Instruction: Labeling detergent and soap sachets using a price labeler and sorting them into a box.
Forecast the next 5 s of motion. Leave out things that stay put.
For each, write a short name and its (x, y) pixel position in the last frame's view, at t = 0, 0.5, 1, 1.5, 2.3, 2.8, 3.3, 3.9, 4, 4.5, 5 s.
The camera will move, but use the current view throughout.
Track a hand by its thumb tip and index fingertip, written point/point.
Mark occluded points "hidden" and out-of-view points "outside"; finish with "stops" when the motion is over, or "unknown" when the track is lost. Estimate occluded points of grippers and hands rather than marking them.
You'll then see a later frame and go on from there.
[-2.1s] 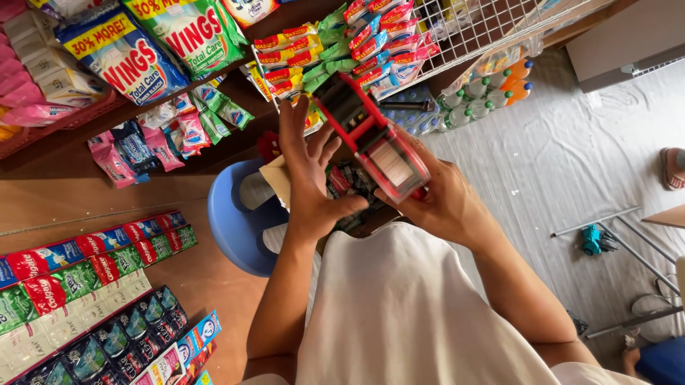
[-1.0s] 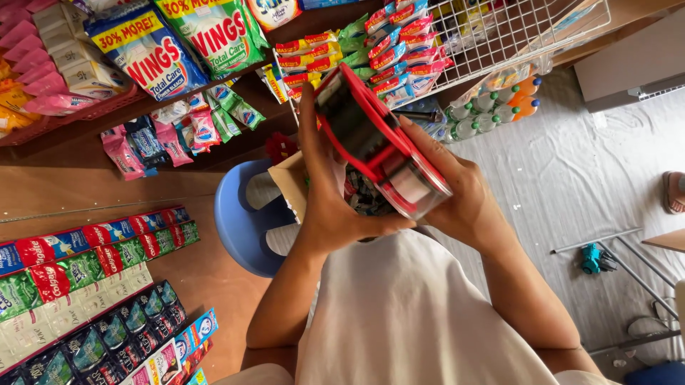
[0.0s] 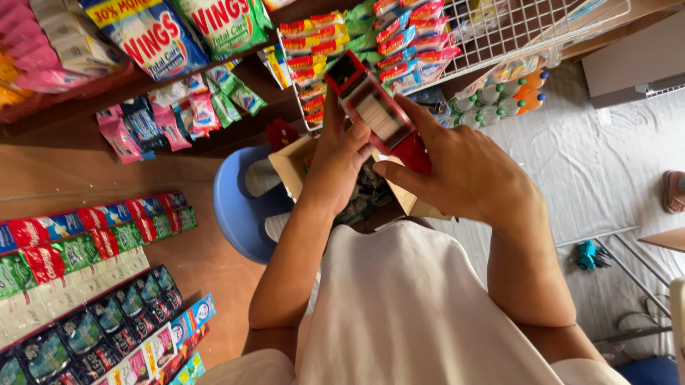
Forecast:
red price labeler gun: (375, 112) (422, 131) (423, 171) (471, 166) (481, 195) (490, 200) (466, 209) (461, 202) (470, 203) (513, 225) (508, 231)
pink Safeguard soap sachet: hidden (342, 171) (342, 171) (342, 171) (341, 166) (349, 182) (415, 237) (413, 217) (418, 214) (419, 204) (501, 222)
left hand: (362, 127)/(332, 76) (292, 142)/(301, 155) (317, 176)/(320, 194) (311, 174)/(310, 173) (352, 173)/(333, 167) (350, 188)/(349, 180) (403, 236)/(413, 221) (420, 221)/(420, 198) (426, 225)/(425, 200) (409, 212)/(389, 183) (504, 245)/(501, 209)
right hand: (383, 170)/(406, 93) (410, 195)/(413, 169) (414, 213)/(422, 190) (451, 209)/(456, 197) (466, 228)/(468, 214) (478, 236)/(478, 218) (476, 254)/(466, 213) (457, 250)/(453, 231) (459, 251)/(454, 229) (486, 260)/(490, 215) (480, 249)/(484, 231)

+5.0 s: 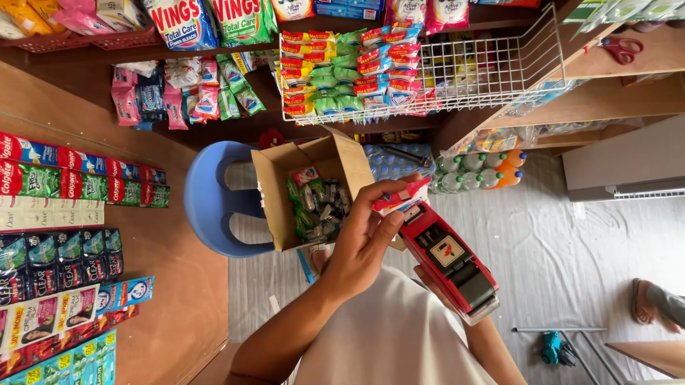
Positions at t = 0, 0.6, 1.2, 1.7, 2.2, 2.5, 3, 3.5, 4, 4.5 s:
red price labeler gun: (447, 260) (449, 269) (445, 267) (435, 251) (429, 243) (431, 245) (454, 250) (453, 250) (465, 248) (471, 246)
pink Safeguard soap sachet: (401, 197) (409, 203) (409, 202) (400, 179) (395, 169) (390, 168) (372, 165) (368, 162) (371, 164) (403, 84)
left hand: (398, 215)/(404, 186) (404, 221)/(414, 191) (401, 218)/(410, 190) (393, 197)/(399, 168) (395, 185)/(392, 160) (390, 185)/(385, 152) (380, 167)/(366, 144) (366, 160)/(359, 140) (369, 161)/(362, 135) (410, 89)/(408, 63)
right hand: (418, 272)/(426, 256) (417, 264)/(433, 246) (454, 246)/(443, 234) (429, 265)/(450, 221) (432, 269)/(448, 217) (432, 265)/(448, 216) (421, 263)/(444, 237) (419, 263)/(441, 237) (431, 262)/(446, 230) (433, 257)/(446, 235)

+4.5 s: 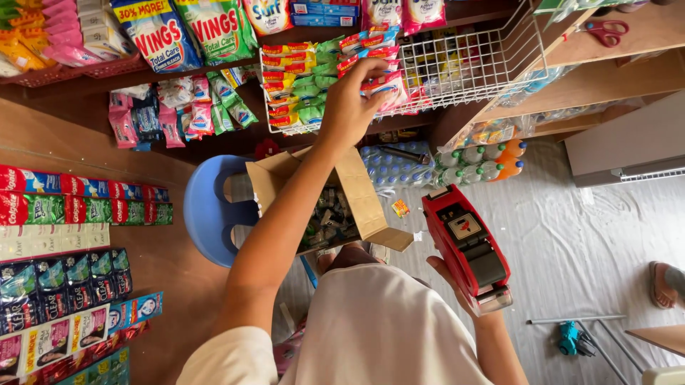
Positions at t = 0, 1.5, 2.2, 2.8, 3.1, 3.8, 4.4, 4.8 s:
red price labeler gun: (467, 246) (449, 231) hidden hidden (376, 200) (409, 243) (425, 259) (427, 265)
pink Safeguard soap sachet: (384, 90) (345, 109) stops
pink Safeguard soap sachet with red-yellow top: (299, 182) (299, 182) (299, 182) (299, 182) (292, 191) (318, 182) (370, 196) (368, 203)
left hand: (391, 95)/(387, 70) (288, 169)/(288, 169) (319, 184)/(313, 179) (301, 169)/(292, 161) (298, 183)/(288, 179) (319, 195)/(325, 167) (364, 212)/(374, 177) (362, 220)/(374, 184)
right hand: (430, 260)/(441, 236) (416, 253)/(424, 231) unknown

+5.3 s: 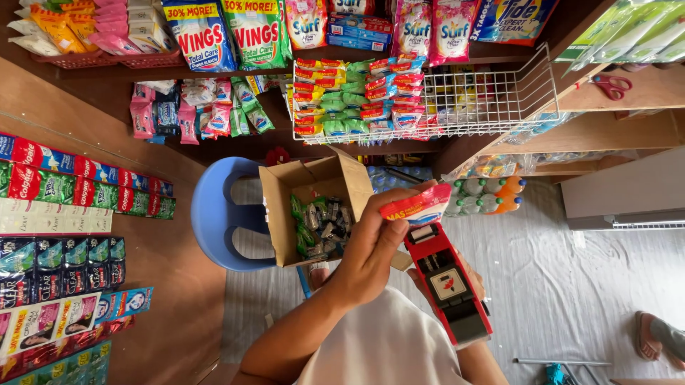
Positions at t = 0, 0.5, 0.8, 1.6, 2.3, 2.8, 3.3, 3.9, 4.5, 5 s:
red price labeler gun: (448, 283) (451, 285) (451, 283) (449, 280) (441, 280) (450, 278) (449, 283) (438, 269) (433, 286) (455, 261)
pink Safeguard soap sachet with red-yellow top: (417, 206) (425, 207) (425, 205) (421, 204) (411, 201) (409, 195) (411, 197) (409, 190) (399, 197) (385, 208)
left hand: (400, 219)/(416, 194) (410, 224)/(423, 198) (411, 223)/(424, 197) (408, 222)/(420, 195) (396, 216)/(410, 191) (394, 210)/(406, 183) (397, 211)/(408, 183) (401, 210)/(403, 177) (395, 203)/(399, 176) (380, 208)/(379, 180)
right hand: (409, 286)/(440, 262) (415, 301)/(436, 281) (440, 352)/(455, 330) (448, 280)/(442, 269) (459, 248)/(437, 246) (451, 257)/(449, 245) (434, 264)/(454, 240) (428, 278)/(453, 237) (448, 278)/(470, 256) (478, 263)/(477, 271)

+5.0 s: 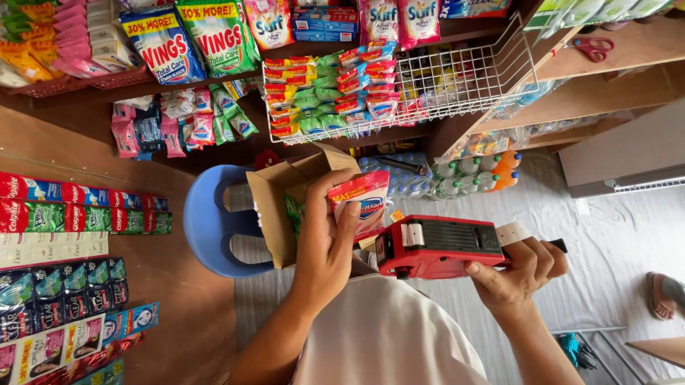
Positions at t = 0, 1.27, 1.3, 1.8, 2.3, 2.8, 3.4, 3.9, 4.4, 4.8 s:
red price labeler gun: (444, 248) (426, 282) (428, 285) (469, 288) (465, 281) (474, 285) (480, 285) (486, 284) (449, 264) (452, 273)
pink Safeguard soap sachet with red-yellow top: (361, 204) (357, 201) (357, 200) (366, 206) (379, 216) (375, 225) (363, 235) (360, 218) (370, 205) (392, 208)
left hand: (356, 204)/(352, 176) (381, 217)/(379, 208) (381, 215)/(379, 207) (376, 215)/(389, 211) (404, 239)/(410, 220) (401, 261)/(409, 245) (399, 256)/(402, 253) (379, 241)/(392, 236) (374, 231)/(361, 187) (385, 251)/(365, 182)
right hand: (469, 247)/(465, 256) (431, 270)/(458, 247) (431, 274)/(459, 246) (423, 289)/(435, 253) (421, 302)/(425, 261) (433, 312)/(432, 268) (444, 323)/(436, 275) (440, 319)/(439, 271) (417, 285)/(421, 251) (415, 280)/(428, 251)

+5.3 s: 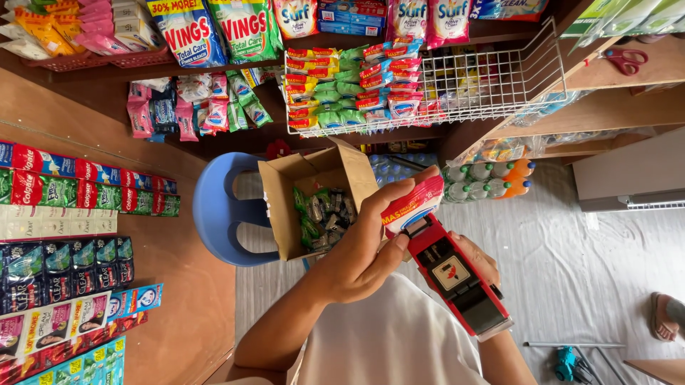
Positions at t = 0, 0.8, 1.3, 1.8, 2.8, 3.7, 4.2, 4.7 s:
red price labeler gun: (457, 276) (429, 286) (429, 283) (442, 275) (499, 202) (509, 206) (507, 217) (491, 219)
pink Safeguard soap sachet with red-yellow top: (413, 203) (396, 200) (391, 202) (379, 194) (416, 200) (422, 199) (423, 201) (414, 209)
left hand: (403, 239)/(409, 183) (384, 224)/(400, 185) (389, 225)/(390, 179) (376, 211)/(373, 175) (407, 201)/(412, 195) (415, 201)/(416, 193) (429, 205)/(412, 166) (422, 202)/(419, 193)
right hand: (459, 243)/(440, 241) (438, 290)/(448, 241) (438, 285)/(448, 240) (431, 280)/(452, 237) (428, 225)/(442, 210) (441, 220)/(450, 203) (435, 225)/(447, 206) (430, 224)/(441, 214)

